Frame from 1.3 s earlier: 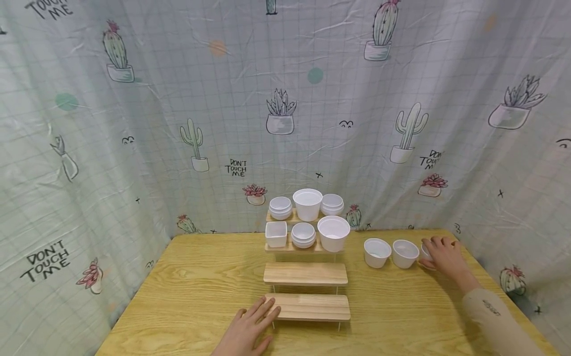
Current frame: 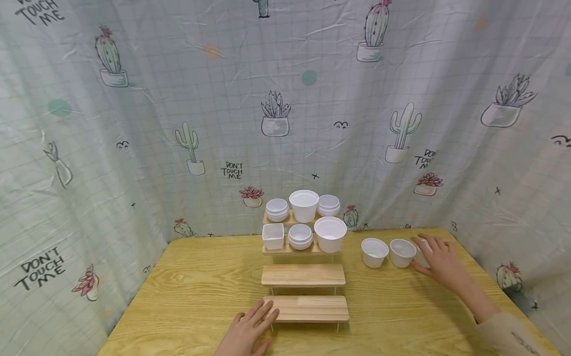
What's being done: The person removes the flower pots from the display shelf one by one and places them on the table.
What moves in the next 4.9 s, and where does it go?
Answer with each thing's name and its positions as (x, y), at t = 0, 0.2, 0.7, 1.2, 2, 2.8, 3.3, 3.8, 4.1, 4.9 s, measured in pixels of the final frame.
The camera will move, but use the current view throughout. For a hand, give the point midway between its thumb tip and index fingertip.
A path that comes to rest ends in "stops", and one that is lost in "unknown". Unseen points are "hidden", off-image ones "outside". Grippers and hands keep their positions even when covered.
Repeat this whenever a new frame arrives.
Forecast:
large round white pot: (330, 233) (330, 233) (330, 233) (330, 233) (330, 233) (330, 233) (330, 233) (336, 237) (339, 239) (359, 249)
right hand: (411, 252) (406, 252) (388, 256) (372, 254) (341, 244) (323, 233) (321, 230) (323, 235) (325, 238) (342, 248)

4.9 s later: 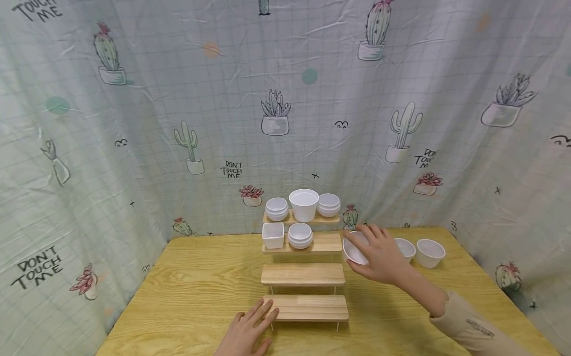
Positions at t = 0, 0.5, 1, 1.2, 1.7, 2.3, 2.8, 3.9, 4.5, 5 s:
large round white pot: (359, 248) (373, 256) (385, 263) (387, 267) (386, 272) (384, 274) stops
right hand: (343, 247) (358, 257) (371, 264) (371, 267) (371, 271) (371, 271) (370, 271) (369, 271) (363, 267) (348, 263)

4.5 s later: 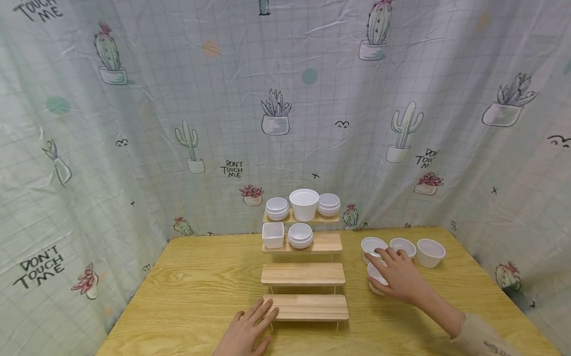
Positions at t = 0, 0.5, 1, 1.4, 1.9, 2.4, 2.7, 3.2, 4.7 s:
small ribbed round white pot: (300, 235) (300, 235) (300, 235) (300, 235) (300, 235) (300, 235) (300, 236) (300, 236) (322, 249)
right hand: (363, 267) (348, 262) (329, 257) (316, 254) (306, 248) (296, 239) (293, 238) (291, 237) (313, 249)

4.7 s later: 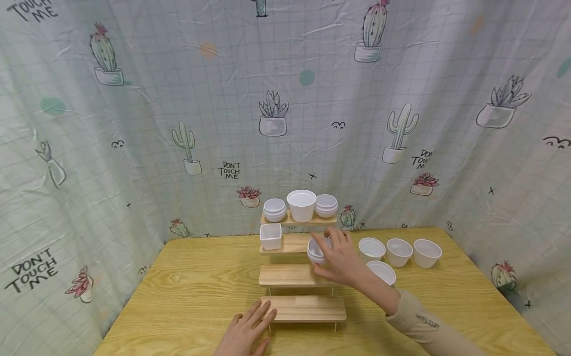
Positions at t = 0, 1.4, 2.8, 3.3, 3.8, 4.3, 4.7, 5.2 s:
small ribbed round white pot: (319, 250) (384, 273) (414, 274) (413, 276) (408, 278) stops
right hand: (311, 250) (372, 275) (406, 274) (405, 276) (401, 280) stops

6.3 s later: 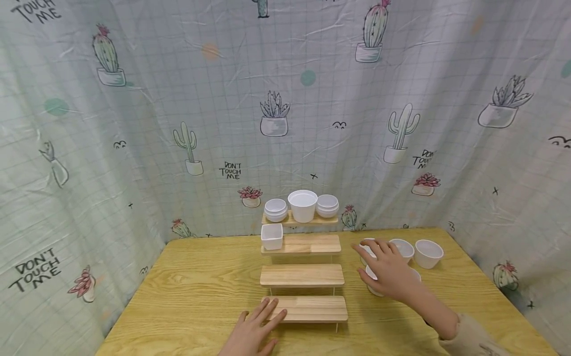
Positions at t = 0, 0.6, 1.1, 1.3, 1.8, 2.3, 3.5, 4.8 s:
square white pot: (272, 236) (272, 236) (272, 236) (272, 236) (272, 236) (272, 235) (278, 239) (293, 248)
right hand: (353, 257) (319, 261) (296, 260) (287, 256) (267, 246) (257, 246) (273, 237) (288, 246)

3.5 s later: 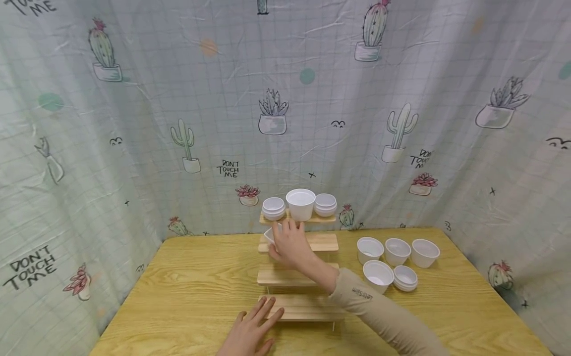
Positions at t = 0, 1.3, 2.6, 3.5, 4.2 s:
square white pot: (276, 237) (291, 247) (349, 268) (401, 267) (426, 269)
right hand: (271, 235) (285, 244) (342, 265) (394, 263) (419, 267)

